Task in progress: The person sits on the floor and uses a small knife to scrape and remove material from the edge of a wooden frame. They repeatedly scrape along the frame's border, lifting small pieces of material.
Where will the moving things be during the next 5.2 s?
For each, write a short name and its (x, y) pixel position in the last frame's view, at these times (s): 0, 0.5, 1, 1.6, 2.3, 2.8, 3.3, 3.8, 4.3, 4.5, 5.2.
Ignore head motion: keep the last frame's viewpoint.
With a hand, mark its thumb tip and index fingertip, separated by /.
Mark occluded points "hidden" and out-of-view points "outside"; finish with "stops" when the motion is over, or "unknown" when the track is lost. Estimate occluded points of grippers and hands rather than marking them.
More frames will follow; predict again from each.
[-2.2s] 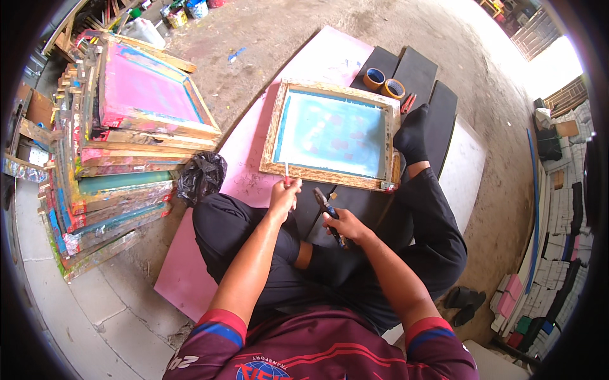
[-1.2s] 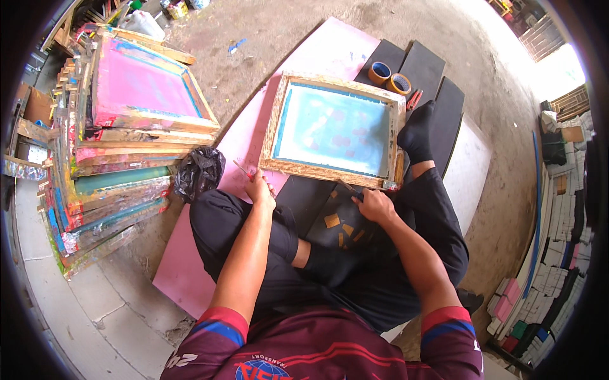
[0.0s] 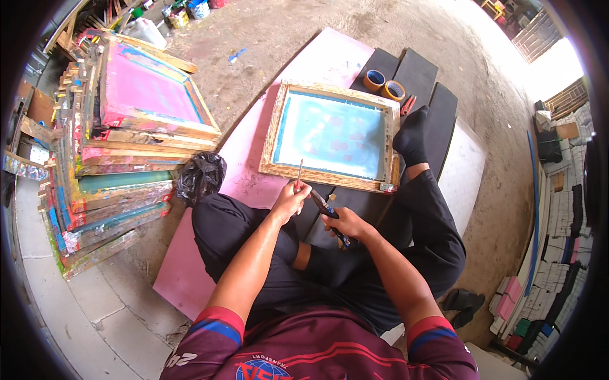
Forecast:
dark-handled pliers: (327, 211) (355, 204) (363, 196) (361, 195) (327, 206) (348, 208) (355, 199) (351, 199) (323, 207) (331, 211) (360, 200)
small red-handled screwdriver: (299, 178) (243, 181) (252, 178) (254, 174) (296, 178) (252, 182) (243, 180) (266, 177) (292, 177) (284, 177) (242, 179)
left hand: (309, 186)/(307, 189) (255, 172)/(262, 181) (259, 172)/(265, 178) (262, 172)/(268, 179) (307, 186)/(307, 187) (264, 175)/(265, 180) (254, 172)/(260, 182) (280, 173)/(280, 181) (304, 187)/(304, 190) (295, 181)/(295, 186) (256, 175)/(258, 181)
right hand: (322, 216)/(328, 225) (348, 204)/(355, 213) (356, 199)/(366, 206) (352, 200)/(363, 209) (323, 213)/(334, 218) (340, 206)/(346, 214) (348, 197)/(354, 207) (345, 205)/(356, 207) (318, 214)/(328, 222) (324, 211)/(330, 220) (353, 195)/(356, 210)

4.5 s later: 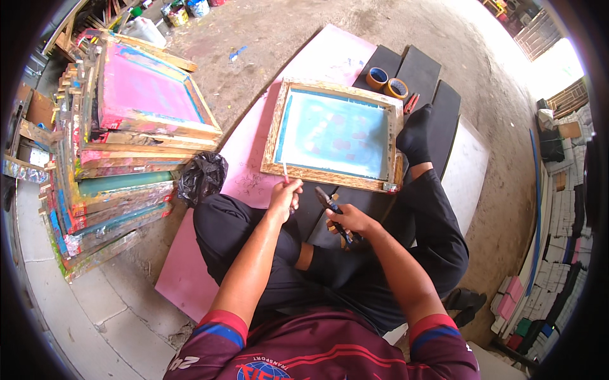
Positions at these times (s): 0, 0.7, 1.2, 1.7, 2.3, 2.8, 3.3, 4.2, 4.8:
dark-handled pliers: (334, 211) (363, 200) (355, 197) (324, 206) (354, 206) (356, 201) (336, 208) (352, 207) (356, 203)
small red-handled screwdriver: (286, 177) (244, 178) (240, 182) (293, 178) (250, 179) (248, 179) (290, 175) (241, 184) (242, 181)
left hand: (298, 180)/(297, 185) (259, 174)/(260, 180) (250, 170)/(256, 182) (306, 187)/(307, 189) (263, 173)/(265, 181) (261, 172)/(264, 182) (302, 180)/(304, 187) (252, 175)/(258, 186) (249, 171)/(257, 182)
right hand: (327, 211)/(333, 220) (356, 195)/(360, 210) (349, 202)/(360, 207) (318, 212)/(330, 221) (348, 202)/(351, 210) (347, 200)/(354, 212) (328, 212)/(339, 217) (348, 202)/(348, 211) (347, 199)/(352, 213)

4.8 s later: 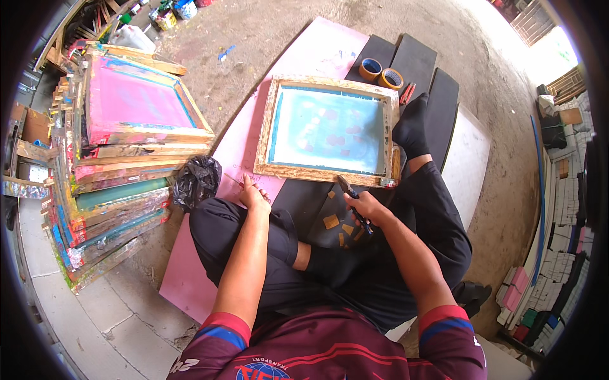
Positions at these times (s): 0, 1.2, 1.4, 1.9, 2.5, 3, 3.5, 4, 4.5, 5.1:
dark-handled pliers: (354, 199) (348, 199) (352, 198) (352, 196) (323, 209) (342, 207) (354, 196) (356, 192) (357, 191) (346, 194)
small red-handled screwdriver: (237, 182) (243, 178) (235, 183) (236, 182) (290, 179) (256, 183) (245, 178) (250, 175) (256, 172) (259, 173)
left hand: (243, 172)/(253, 183) (256, 170)/(260, 180) (246, 173)/(251, 182) (243, 171)/(252, 183) (300, 184)/(300, 193) (272, 175)/(271, 185) (260, 173)/(261, 183) (265, 172)/(267, 180) (271, 170)/(273, 179) (274, 171)/(274, 180)
right hand: (345, 196)/(351, 210) (344, 194)/(344, 200) (349, 192)/(347, 200) (344, 191)/(349, 207) (316, 215)/(329, 223) (333, 207)/(338, 213) (348, 191)/(352, 201) (349, 185)/(354, 196) (351, 182)/(352, 196) (340, 197)/(352, 202)

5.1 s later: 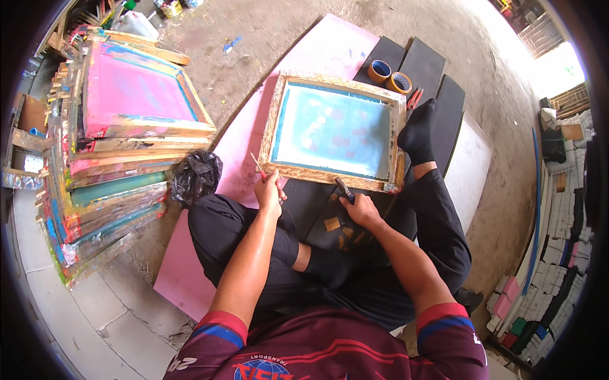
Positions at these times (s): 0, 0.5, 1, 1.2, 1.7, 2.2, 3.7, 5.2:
dark-handled pliers: (348, 195) (330, 209) (336, 209) (354, 199) (358, 194) (349, 191) (332, 209) (342, 205)
small red-handled screwdriver: (261, 169) (298, 175) (289, 172) (248, 175) (235, 177) (241, 174) (248, 178) (283, 181)
left hand: (276, 168)/(277, 177) (309, 185)/(309, 188) (297, 176)/(298, 182) (261, 168)/(264, 178) (242, 170)/(250, 176) (254, 171)/(259, 179) (267, 174)/(267, 178) (285, 190)/(279, 191)
right hand: (342, 197)/(353, 203) (323, 215)/(334, 222) (329, 210)/(333, 218) (348, 199)/(351, 206) (350, 191)/(355, 201) (343, 197)/(352, 205) (322, 207)/(328, 216) (333, 203)/(336, 209)

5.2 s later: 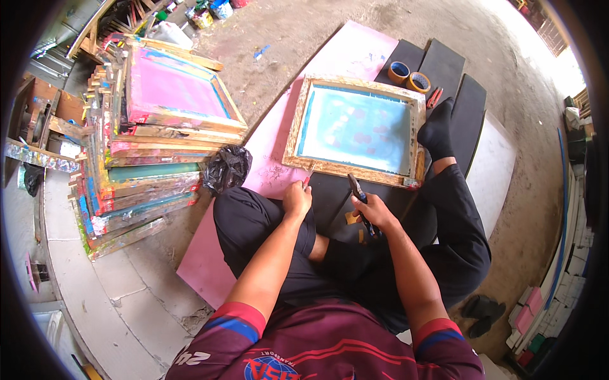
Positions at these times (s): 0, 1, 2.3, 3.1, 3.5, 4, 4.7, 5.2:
dark-handled pliers: (362, 200) (369, 200) (369, 188) (369, 188) (352, 204) (356, 210) (370, 191) (369, 191)
small red-handled screwdriver: (307, 179) (267, 176) (306, 173) (313, 172) (325, 176) (317, 173) (267, 176) (277, 172)
left hand: (309, 187)/(303, 188) (273, 172)/(278, 182) (319, 175)/(315, 185) (324, 177)/(322, 186) (335, 184)/(335, 187) (324, 175)/(322, 183) (271, 168)/(282, 176) (289, 165)/(292, 177)
right hand: (353, 198)/(356, 205) (360, 195)/(366, 208) (364, 191)/(378, 190) (364, 192)/(378, 196) (346, 216)/(356, 214) (351, 215)/(353, 215) (367, 199)/(373, 196) (367, 197)/(377, 197)

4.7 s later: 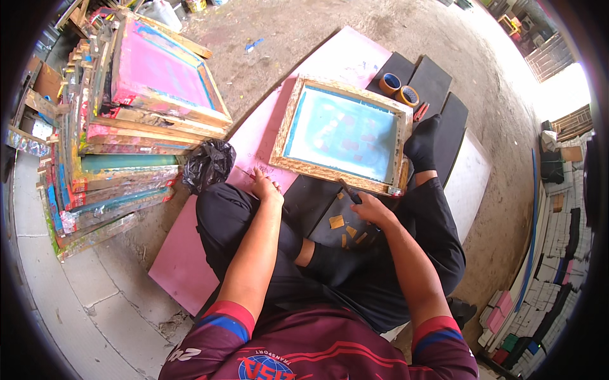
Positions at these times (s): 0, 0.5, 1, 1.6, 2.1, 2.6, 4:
dark-handled pliers: (354, 197) (353, 197) (333, 207) (352, 203) (350, 193) (340, 205) (350, 195)
small red-handled screwdriver: (249, 175) (262, 171) (306, 175) (248, 178) (255, 173) (307, 176) (255, 173)
left hand: (254, 167)/(265, 176) (275, 165)/(277, 178) (319, 184)/(315, 188) (259, 168)/(266, 177) (265, 166)/(272, 177) (319, 184)/(318, 186) (267, 170)/(272, 179)
right hand: (351, 205)/(356, 202) (351, 202)/(360, 203) (328, 214)/(336, 221) (346, 202)/(352, 211) (348, 199)/(360, 196) (335, 211)/(345, 210) (346, 200)/(354, 209)

